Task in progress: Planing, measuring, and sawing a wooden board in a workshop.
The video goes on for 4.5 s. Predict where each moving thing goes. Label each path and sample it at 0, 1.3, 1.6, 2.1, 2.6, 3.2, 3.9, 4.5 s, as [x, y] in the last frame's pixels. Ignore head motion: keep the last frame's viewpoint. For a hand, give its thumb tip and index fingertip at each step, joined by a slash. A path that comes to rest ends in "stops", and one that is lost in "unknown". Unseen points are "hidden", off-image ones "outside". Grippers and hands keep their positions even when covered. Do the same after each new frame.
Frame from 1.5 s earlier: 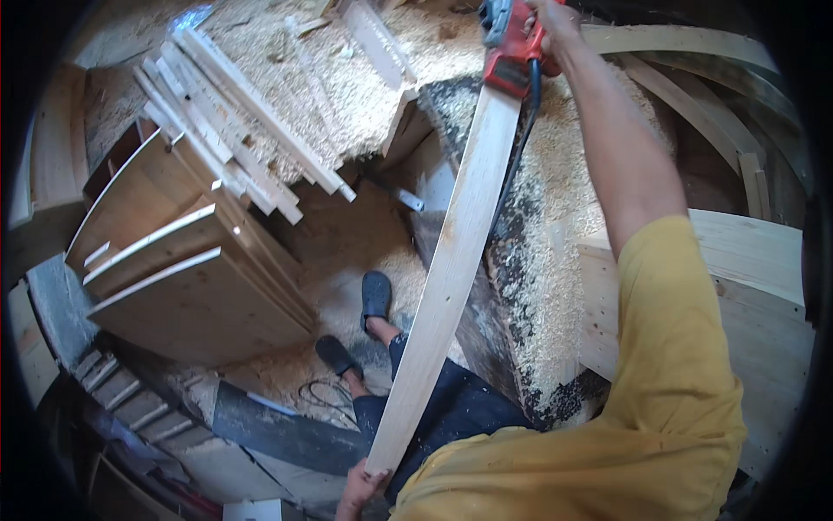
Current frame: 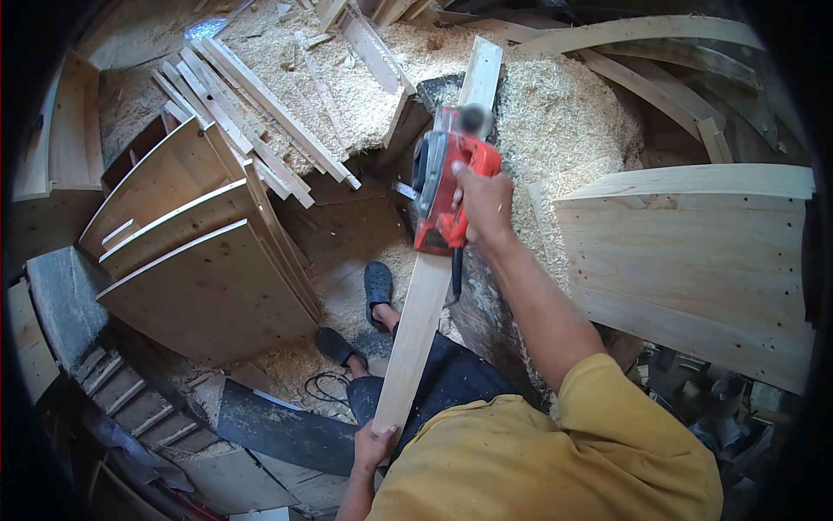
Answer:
long pale wooden board: [432, 267] [438, 244] [424, 228] [401, 225] [412, 259] [442, 247] [449, 265] [470, 293]
red electric planer: [450, 180] [488, 57] [517, 163] [529, 326] [537, 401] [551, 400] [524, 469] [526, 470]
left hand: [393, 429]/[386, 422] [382, 437]/[377, 437] [365, 428]/[361, 429] [341, 397]/[338, 396] [377, 404]/[374, 397] [396, 367]/[417, 386] [431, 384]/[428, 364] [454, 373]/[454, 363]
right hand: [456, 168]/[457, 175] [496, 12]/[497, 14] [536, 143]/[536, 152] [545, 326]/[549, 323] [555, 407]/[557, 402] [563, 409]/[565, 402] [541, 472]/[543, 469] [538, 480]/[540, 477]

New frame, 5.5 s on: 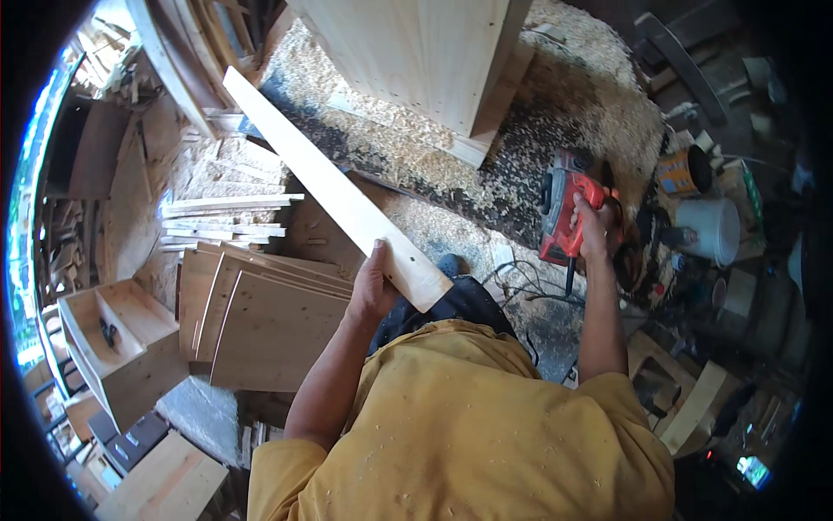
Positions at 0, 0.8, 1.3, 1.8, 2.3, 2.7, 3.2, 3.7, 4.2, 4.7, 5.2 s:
long pale wooden board: [325, 182] [219, 212] [154, 215] [158, 212] [154, 190] [161, 186] [157, 197] [139, 199] [214, 123] [324, 98] [341, 98]
left hand: [378, 241]/[398, 239] [253, 296]/[268, 301] [185, 288]/[200, 293] [176, 277]/[189, 282] [167, 261]/[180, 265] [173, 259]/[185, 263] [180, 259]/[192, 260] [181, 258]/[193, 252] [228, 155]/[253, 149] [340, 90]/[357, 104] [349, 92]/[352, 121]
right hand: [577, 197]/[582, 198] [452, 165]/[475, 147] [426, 117]/[461, 132] [355, 127]/[378, 109] [334, 110]/[344, 91] [339, 132]/[345, 109] [388, 174]/[409, 154] [344, 176]/[352, 165] [318, 216]/[326, 202] [483, 178]/[495, 164] [483, 163]/[502, 151]

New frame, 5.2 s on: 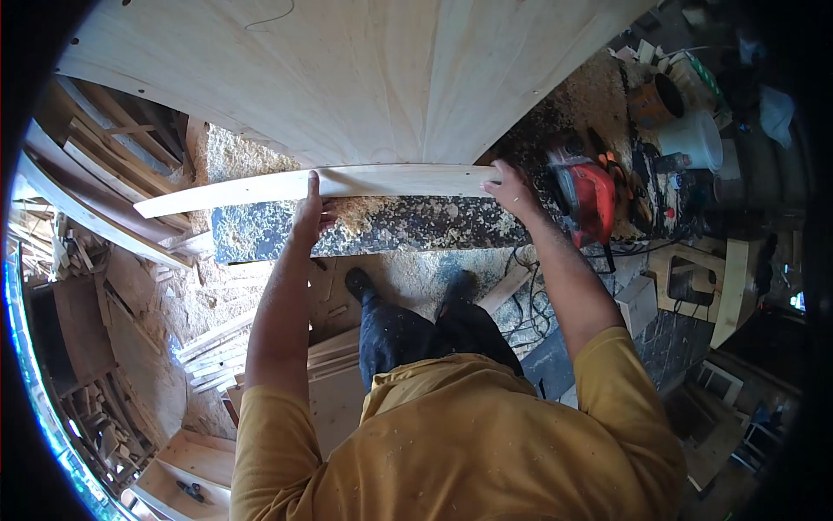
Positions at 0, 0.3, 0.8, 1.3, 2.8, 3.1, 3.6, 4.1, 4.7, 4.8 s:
long pale wooden board: [310, 184] [308, 184] [307, 185] [318, 180] [308, 175] [309, 178] [335, 180] [357, 179] [367, 178] [368, 178]
left hand: [314, 173]/[329, 198] [307, 191]/[304, 201] [302, 190]/[304, 194] [294, 187]/[295, 191] [304, 180]/[306, 184] [301, 183]/[303, 186] [439, 204]/[425, 195] [432, 197]/[418, 192] [439, 196]/[421, 191] [439, 195]/[421, 190]
right hand: [484, 185]/[495, 164] [484, 185]/[498, 162] [494, 191]/[508, 167] [493, 187]/[502, 162] [501, 186]/[500, 168] [498, 189]/[498, 178] [484, 193]/[486, 184] [475, 194]/[483, 175] [481, 187]/[494, 162] [482, 185]/[496, 157]

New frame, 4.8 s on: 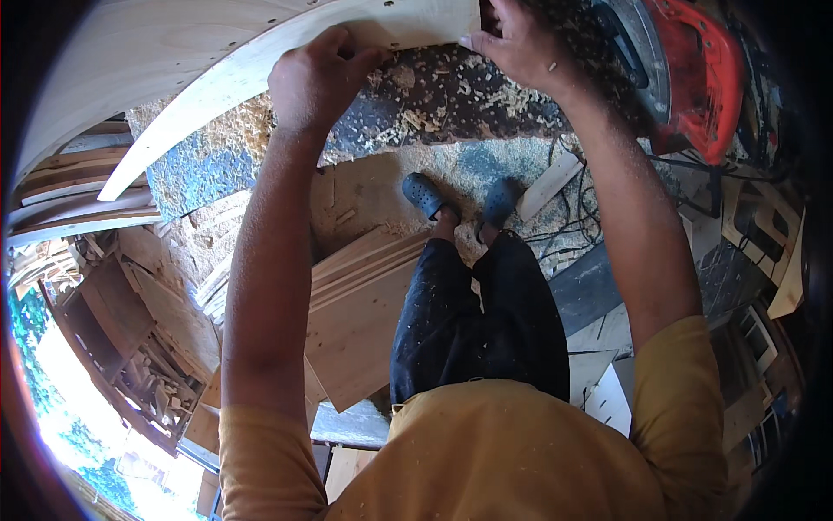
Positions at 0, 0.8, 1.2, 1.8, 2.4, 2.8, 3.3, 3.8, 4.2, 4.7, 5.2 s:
long pale wooden board: [241, 72] [237, 79] [252, 79] [233, 81] [262, 54] [248, 78] [255, 72] [243, 71] [236, 81] stops
left hand: [383, 56]/[350, 56] [381, 51]/[350, 50] [376, 45]/[344, 56] [326, 68]/[265, 79] [339, 61]/[259, 78] [339, 63]/[249, 81] [435, 42]/[289, 35] [409, 41]/[275, 42] [385, 41]/[262, 46] [375, 43]/[258, 47] [405, 44]/[271, 47]
right hand: [468, 29]/outside [448, 23]/[465, 4] outside [469, 14]/[482, 12] [486, 4]/[498, 7] [473, 14]/[489, 15] [472, 14]/[481, 5] [556, 396]/[552, 395] [536, 377]/[535, 371] [528, 368]/[530, 357] [520, 343]/[520, 335]

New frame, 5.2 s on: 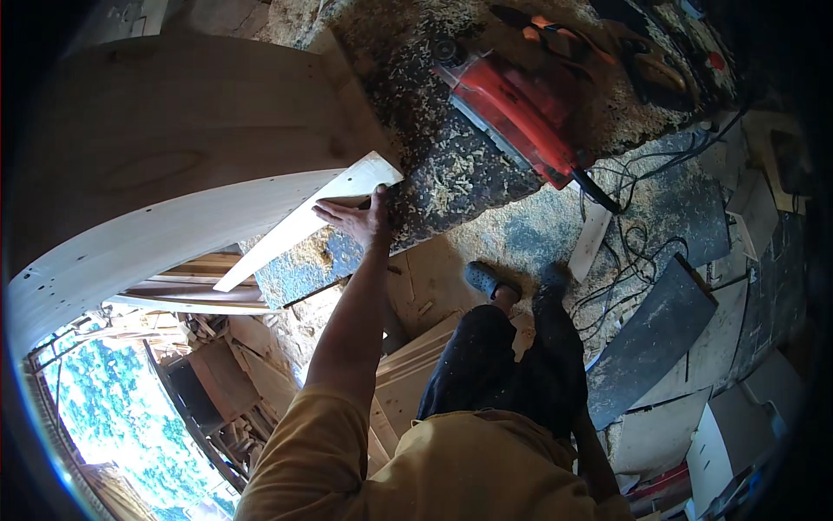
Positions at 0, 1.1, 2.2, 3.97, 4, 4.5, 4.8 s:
long pale wooden board: [299, 224] [300, 224] [298, 224] [296, 224] [298, 224] [306, 230] [298, 242]
dark green pencil: hidden hidden [375, 124] [351, 152] [353, 148] [420, 158] [420, 157]
right hand: [569, 395]/[571, 388] [634, 452]/[634, 445] [367, 115]/[375, 118] [348, 144]/[353, 143] [354, 142]/[359, 139] [407, 166]/[411, 161] [405, 167]/[407, 164]

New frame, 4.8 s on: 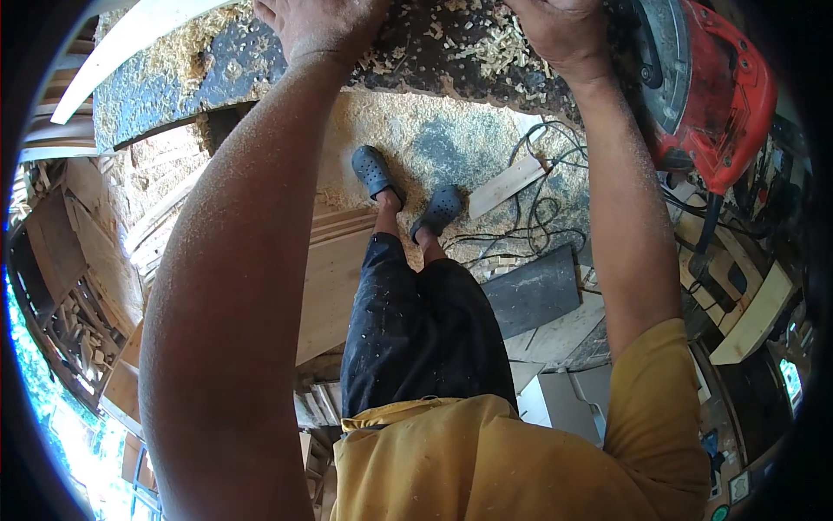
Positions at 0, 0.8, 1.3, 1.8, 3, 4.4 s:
long pale wooden board: [169, 13] [184, 5] outside hidden outside outside

